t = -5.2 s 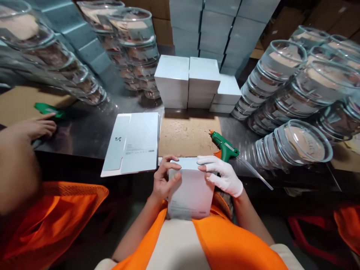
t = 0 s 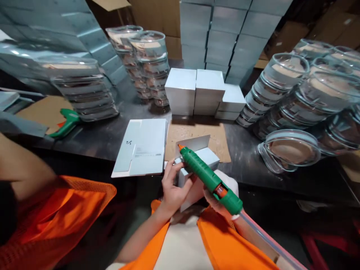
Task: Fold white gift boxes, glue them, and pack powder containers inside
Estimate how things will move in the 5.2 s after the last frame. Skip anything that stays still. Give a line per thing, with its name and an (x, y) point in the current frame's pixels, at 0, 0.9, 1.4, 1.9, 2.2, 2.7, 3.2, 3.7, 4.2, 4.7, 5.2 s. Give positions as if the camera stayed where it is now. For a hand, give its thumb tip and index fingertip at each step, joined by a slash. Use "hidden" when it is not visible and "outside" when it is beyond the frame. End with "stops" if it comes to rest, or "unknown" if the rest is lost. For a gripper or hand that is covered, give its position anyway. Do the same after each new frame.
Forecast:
white gift box: (197, 174) (195, 178) (196, 188) (198, 180) (210, 167) (239, 86) (238, 89) stops
white gift box: (142, 147) (142, 147) (142, 147) (142, 147) (142, 147) (142, 147) (142, 147) (177, 182) (176, 198) (180, 188) (198, 174)
green hot glue gun: hidden (225, 153) (232, 151) (232, 151) (232, 151) (232, 151) (224, 150) (229, 153) stops
left hand: (191, 174)/(187, 166) (187, 176)/(180, 168) (185, 173)/(179, 163) (189, 170)/(186, 169) (173, 154)/(176, 145) (158, 157)/(146, 147) (139, 139)/(127, 139) (174, 172)/(172, 169) (168, 189)/(172, 178) (171, 197)/(171, 175) (183, 195)/(183, 175)

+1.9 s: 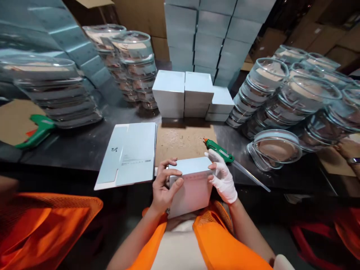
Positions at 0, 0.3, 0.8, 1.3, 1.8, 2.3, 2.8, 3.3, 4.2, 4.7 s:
white gift box: (190, 186) (202, 170) (227, 88) (226, 91) stops
white gift box: (128, 154) (128, 154) (128, 154) (131, 154) (168, 190) (168, 206) (173, 194) (190, 178) (180, 186) (188, 180)
green hot glue gun: (219, 151) (219, 151) (219, 151) (215, 152) (221, 154) (221, 154) (221, 154) (221, 154) (235, 150) (205, 183)
left hand: (180, 177)/(177, 175) (163, 161)/(166, 150) (147, 165)/(133, 154) (127, 145)/(113, 147) (165, 180)/(162, 176) (160, 197)/(164, 185) (163, 205)/(163, 182) (175, 203)/(175, 181) (172, 179)/(167, 173) (184, 178)/(181, 171)
right hand: (209, 179)/(210, 166) (210, 189)/(216, 187) (229, 92)/(228, 86) (213, 147)/(210, 137) (197, 161)/(194, 155) (193, 192)/(195, 195) (222, 187)/(213, 177) (211, 175)/(208, 158) (224, 165)/(230, 167) (196, 188)/(201, 191)

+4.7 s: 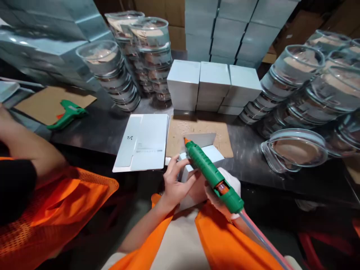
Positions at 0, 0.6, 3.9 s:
white gift box: (198, 173) hidden (197, 157)
green hot glue gun: (215, 177) (230, 153) (234, 148)
clear round powder container: (297, 149) (297, 149) (197, 154)
right hand: (205, 181)/(210, 185) (227, 153)/(221, 160) (215, 158)/(210, 149)

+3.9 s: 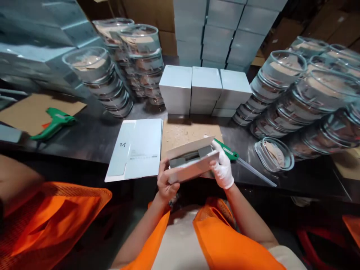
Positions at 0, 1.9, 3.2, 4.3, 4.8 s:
white gift box: (191, 161) (192, 176) (192, 188) (183, 167) (174, 70)
green hot glue gun: (227, 151) (235, 162) (222, 149) stops
left hand: (177, 184)/(175, 171) (187, 173)/(180, 164) (186, 177)/(183, 175) (149, 149)/(154, 142) (121, 170)/(120, 159)
right hand: (209, 162)/(204, 152) (220, 172)/(221, 176) (205, 179)/(199, 173) (209, 183)/(206, 187) (183, 84)/(181, 62)

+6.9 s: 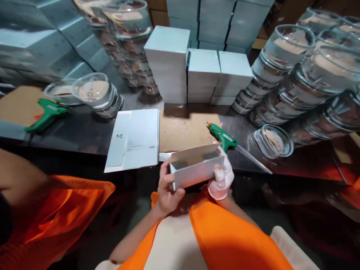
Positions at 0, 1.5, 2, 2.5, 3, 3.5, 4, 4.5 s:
white gift box: (197, 168) (192, 169) (189, 169) (192, 172) (192, 180) (184, 170) (210, 158) (191, 165)
green hot glue gun: (223, 138) (209, 160) (235, 148) (221, 143) (222, 138) stops
left hand: (182, 193)/(178, 175) (188, 161)/(184, 154) (183, 162)/(178, 154) (180, 164)/(175, 155) (176, 167)/(167, 153) (160, 154)/(157, 150) (174, 161)/(172, 155) (183, 181)/(173, 150)

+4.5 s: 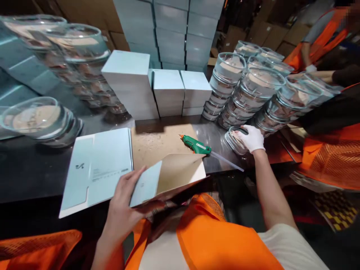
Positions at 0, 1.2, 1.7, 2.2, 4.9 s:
white gift box: (168, 178) (171, 165) (171, 164) (171, 162) (165, 186)
clear round powder container: (237, 140) (206, 134) (185, 152) (170, 164) hidden
left hand: (161, 198)/(145, 167) (164, 191)/(150, 159) unknown
right hand: (231, 134)/(237, 131) (219, 147)/(230, 113) (188, 179)/(180, 149) (193, 180)/(186, 161) (201, 143)/(200, 154)

